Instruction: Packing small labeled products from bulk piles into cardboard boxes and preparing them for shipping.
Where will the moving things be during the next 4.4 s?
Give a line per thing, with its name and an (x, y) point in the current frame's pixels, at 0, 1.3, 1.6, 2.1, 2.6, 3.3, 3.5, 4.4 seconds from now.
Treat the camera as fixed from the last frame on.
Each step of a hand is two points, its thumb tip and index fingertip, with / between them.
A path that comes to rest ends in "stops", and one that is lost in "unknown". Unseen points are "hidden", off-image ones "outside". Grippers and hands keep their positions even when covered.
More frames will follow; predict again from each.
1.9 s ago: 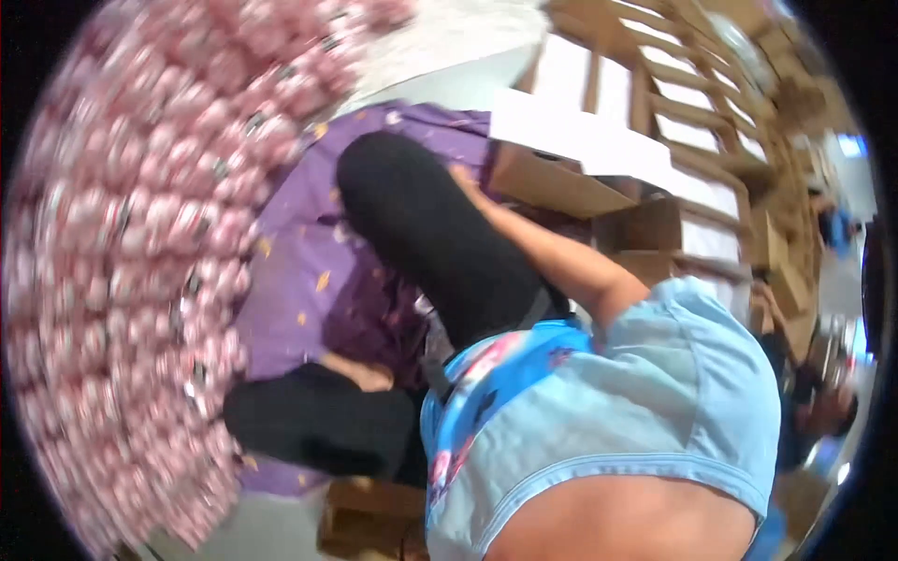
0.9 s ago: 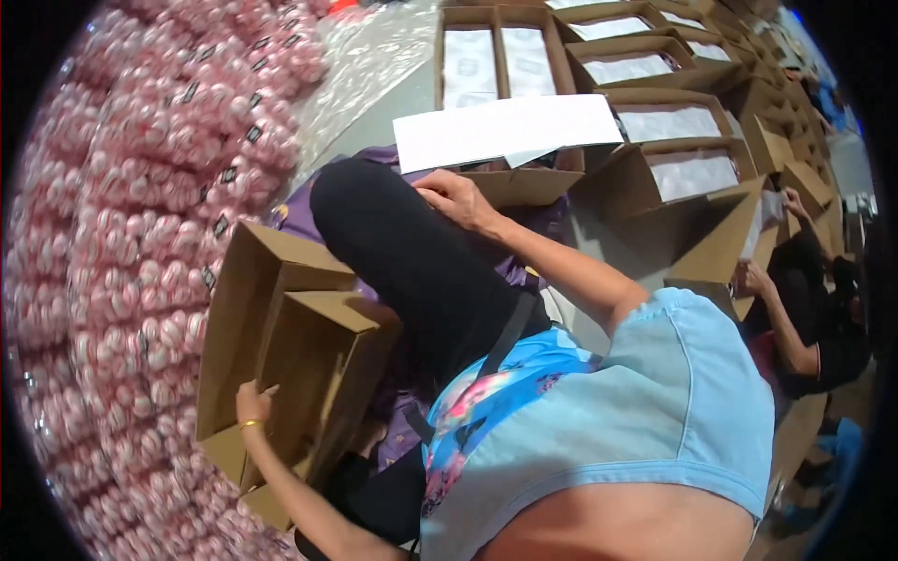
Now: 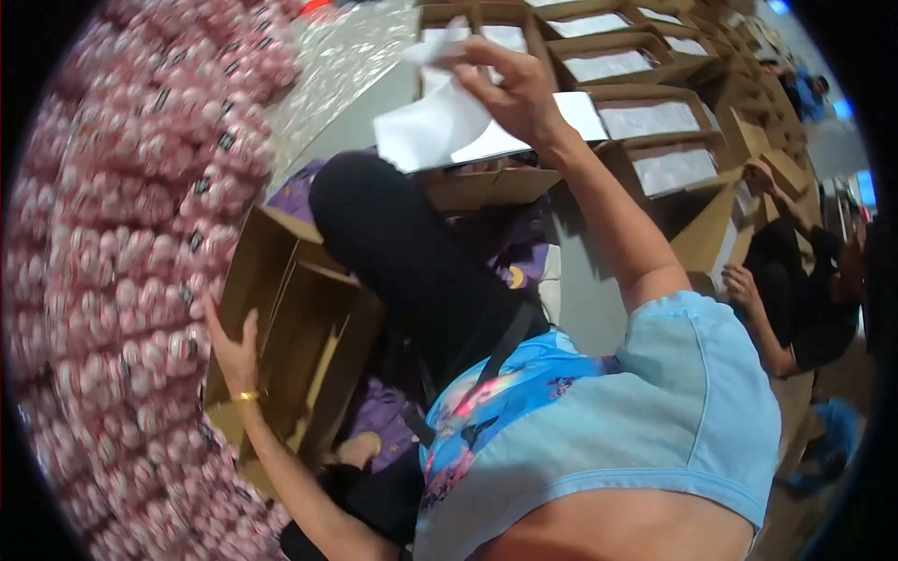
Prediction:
white paper liner sheet: (435, 112) (318, 370) (323, 377) (332, 364) stops
clear tube of striped ornaments: hidden hidden hidden (74, 404) (78, 377) (93, 423) (119, 467) (242, 464)
clear tube of striped ornaments: hidden hidden hidden (71, 318) (89, 302) (111, 340) (131, 389) (301, 415)
left hand: (251, 314)/(207, 292) (296, 423)/(293, 424) (306, 428)/(307, 433) (114, 413)/(112, 419) (89, 376)/(88, 380) (101, 414)/(96, 412) (172, 492)/(167, 488) (239, 478)/(243, 454)
right hand: (454, 74)/(444, 61) (334, 304)/(335, 296) (345, 304)/(342, 301) (72, 296)/(77, 289) (64, 253)/(72, 255) (64, 273)/(73, 282) (92, 318)/(112, 338) (279, 353)/(275, 366)

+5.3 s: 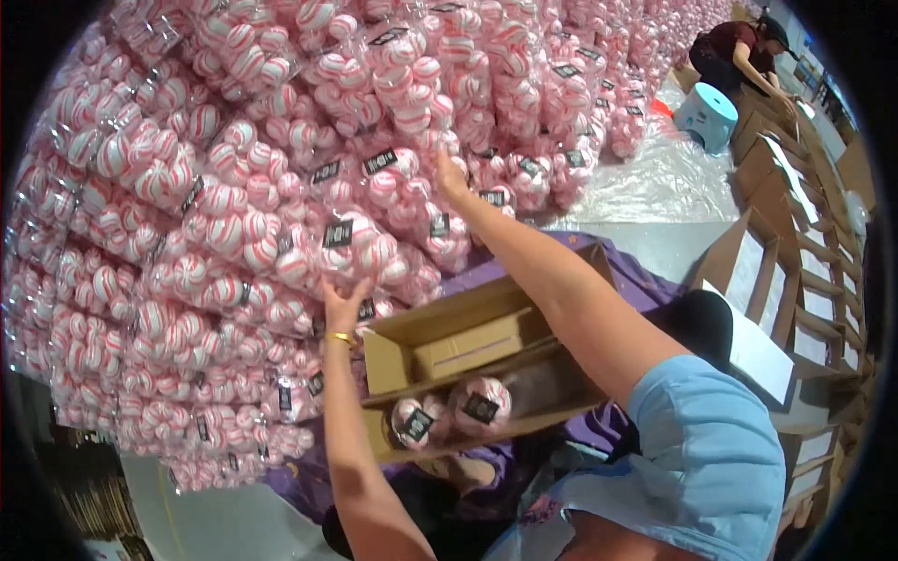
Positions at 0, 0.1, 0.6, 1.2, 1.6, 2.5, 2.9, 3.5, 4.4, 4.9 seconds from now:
clear tube of striped ornaments: (418, 421) (418, 421) (418, 421) (418, 421) (418, 421) (418, 421) (390, 454) (411, 456) stops
clear tube of striped ornaments: (480, 407) (480, 407) (480, 407) (480, 407) (480, 407) (480, 407) (480, 407) (440, 444) hidden hidden
clear tube of striped ornaments: (358, 252) (328, 272) (306, 296) (442, 428) (402, 428) (512, 409) (502, 418) (498, 436) (447, 391) (493, 374)
clear tube of striped ornaments: (407, 196) (366, 210) (334, 233) (563, 385) (508, 404) (553, 364) (553, 364) (544, 374) (530, 388) (512, 399)
left hand: (366, 281)/(331, 269) (347, 301)/(305, 290) (311, 315)/(289, 309) (475, 470)/(435, 438) (427, 469)/(417, 454) (461, 449)/(458, 425) (408, 448)/(408, 413) (455, 417)/(455, 403) (425, 433)/(417, 420) (416, 386)/(439, 386)
right hand: (426, 166)/(434, 146) (373, 186)/(378, 166) (335, 216)/(329, 188) (621, 331)/(577, 331) (556, 374)/(531, 373) (522, 417)/(507, 357) (510, 425)/(499, 378) (506, 440)/(500, 386) (515, 389)/(525, 358) (504, 377)/(498, 361)

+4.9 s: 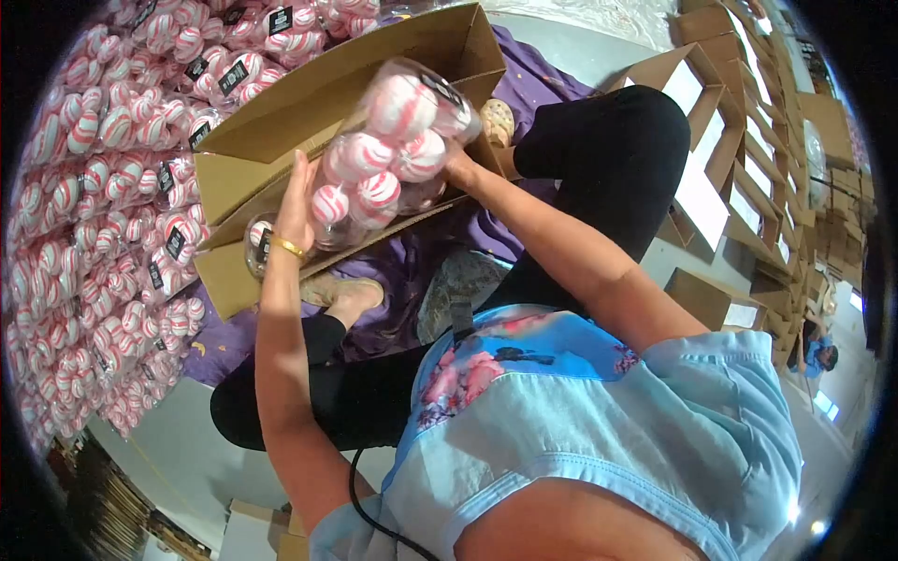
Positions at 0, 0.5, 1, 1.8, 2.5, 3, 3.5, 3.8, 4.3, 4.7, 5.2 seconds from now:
clear tube of striped ornaments: (390, 147) (474, 148) (395, 226) (425, 159) (434, 171) (466, 190) (455, 244) (450, 260) (465, 257) (461, 253) (441, 257)
clear tube of striped ornaments: (403, 172) (380, 185) hidden hidden (369, 207) (379, 213) (380, 220) (388, 239) (390, 242) (384, 244) (364, 256)
left hand: (285, 163)/(320, 162) (409, 146)/(380, 129) (391, 191)/(387, 165) (389, 169)/(388, 143) (374, 183)/(372, 169) (397, 172)/(392, 166) (388, 182)/(389, 178) (403, 201)/(418, 182) (410, 204)/(414, 199) (408, 195)/(401, 207) (382, 220)/(388, 219)
right hand: (401, 149)/(397, 130) (503, 41)/(454, 69) (398, 108)/(383, 151) (468, 62)/(426, 100) (431, 97)/(407, 113) (464, 134)/(449, 127) (433, 251)/(426, 211) (442, 299)/(431, 262) (476, 309)/(448, 270) (468, 306)/(446, 278) (454, 291)/(438, 254)

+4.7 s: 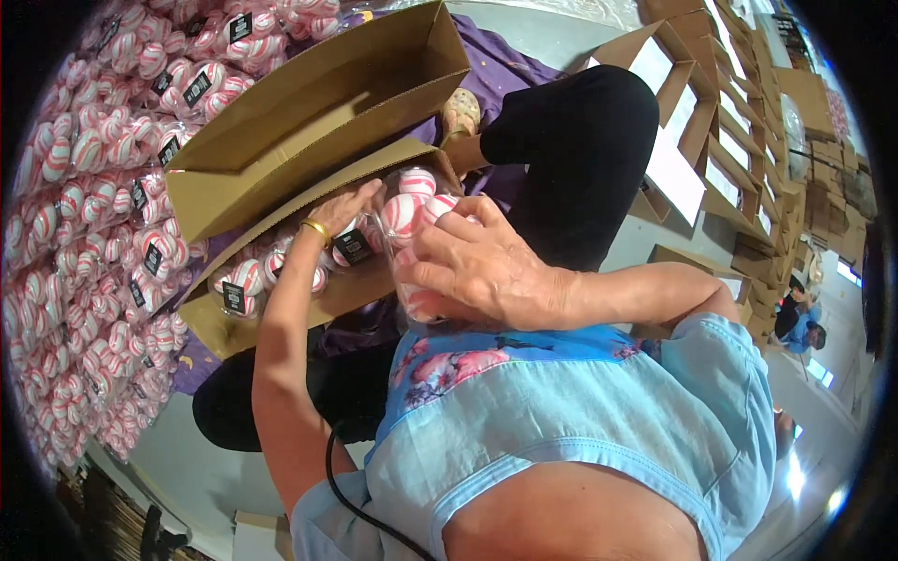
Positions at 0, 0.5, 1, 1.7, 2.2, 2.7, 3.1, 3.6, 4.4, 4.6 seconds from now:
long open cardboard box: (326, 252) (326, 252) (326, 252) (326, 252) (326, 252) (326, 252) (260, 245) (298, 242) (330, 219) (330, 219)
clear tube of striped ornaments: (241, 288) (241, 288) (241, 288) (241, 288) (241, 288) (202, 286) (199, 290) (229, 293) (268, 238) (291, 266)
clear tube of striped ornaments: (297, 266) (297, 266) (297, 266) (297, 266) (246, 251) (256, 251) (256, 251) (274, 250) (325, 206) (318, 213)
clear tube of striped ornaments: (424, 245) (403, 252) (391, 247) (383, 198) (375, 187) (372, 178) (370, 177) (380, 176) stops
clear tube of striped ornaments: (352, 243) (336, 254) (323, 257) (320, 210) (331, 191) stops
left hand: (374, 192)/(369, 204) (352, 218)/(358, 217) (348, 233)/(361, 230) (332, 192)/(329, 184) (261, 231)/(258, 224) (198, 262)/(187, 268) (213, 282)/(194, 278) (228, 284)/(213, 278) (263, 270)/(261, 266) (270, 254)/(269, 240)
right hand: (433, 298)/(408, 272) (418, 284)/(399, 248) (404, 294)/(374, 245) (346, 182)/(330, 159) (356, 197)/(334, 179) (348, 189)/(325, 171) (347, 187)/(325, 173) (284, 277)/(248, 250) (328, 227)/(319, 198) (326, 250)/(329, 224)

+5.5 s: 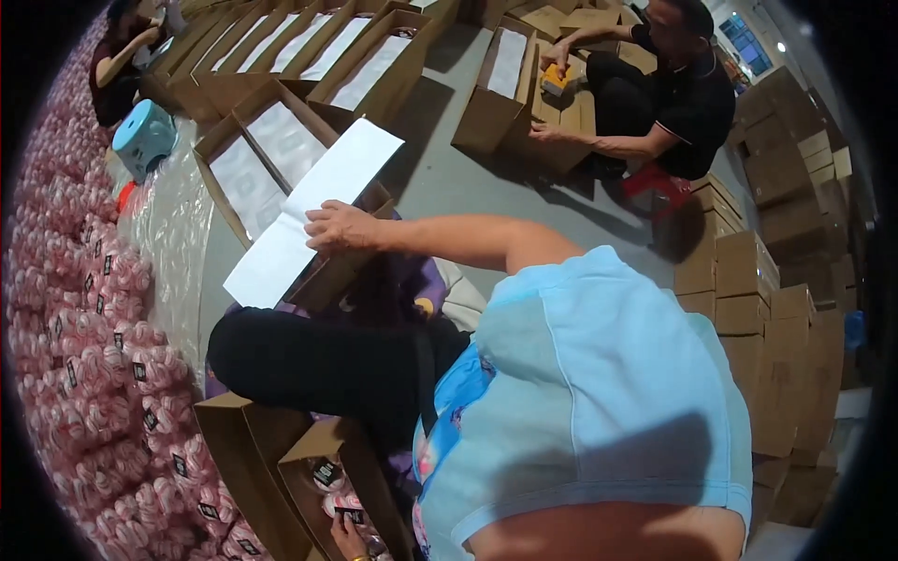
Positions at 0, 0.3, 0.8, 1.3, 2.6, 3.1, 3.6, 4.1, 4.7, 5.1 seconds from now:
white paper liner sheet: (302, 224) (298, 226) (272, 261) (265, 272) (257, 200) (236, 283) (231, 251) (225, 436) (339, 552) (343, 534)
left hand: (345, 518)/(337, 516) (353, 512)/(347, 508) (354, 513)/(345, 509) (356, 515)/(346, 512) (270, 504)/(254, 492) (221, 278)/(217, 289) (177, 269)/(185, 272) (228, 539)/(232, 530) outside outside
right hand: (325, 256)/(314, 248) (291, 258)/(288, 229) (276, 264)/(272, 255) (277, 264)/(276, 257) (266, 193)/(257, 198) (243, 254)/(241, 240) (276, 282)/(271, 251) (283, 248)/(287, 215) (295, 544)/(262, 544) (285, 502)/(275, 496)

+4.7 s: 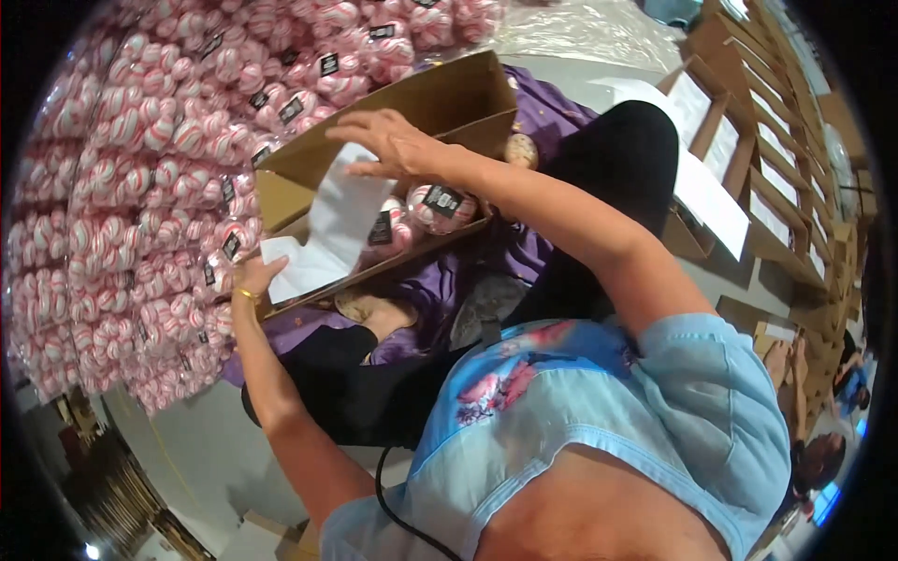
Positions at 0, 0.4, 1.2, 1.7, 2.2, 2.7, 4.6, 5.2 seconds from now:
long open cardboard box: (372, 238) (372, 238) (372, 238) (361, 234) (343, 251) (352, 83) (573, 58) (587, 78)
white paper liner sheet: (330, 231) (339, 232) (358, 240) (356, 237) (364, 254) (376, 60) (600, 62) (598, 73)
left hand: (279, 265)/(280, 258) (272, 276)/(250, 277) (272, 285)/(258, 285) (259, 288)/(251, 294) (453, 328)/(439, 304) (437, 265)/(419, 237) (525, 51)/(538, 56) (557, 90)/(539, 81)
right hand: (347, 173)/(334, 130) (377, 160)/(377, 148) (426, 168)/(422, 160) (437, 166)/(451, 128) (440, 190)/(441, 162) (829, 170)/(812, 122) (590, 120)/(590, 106) (681, 144)/(683, 129)

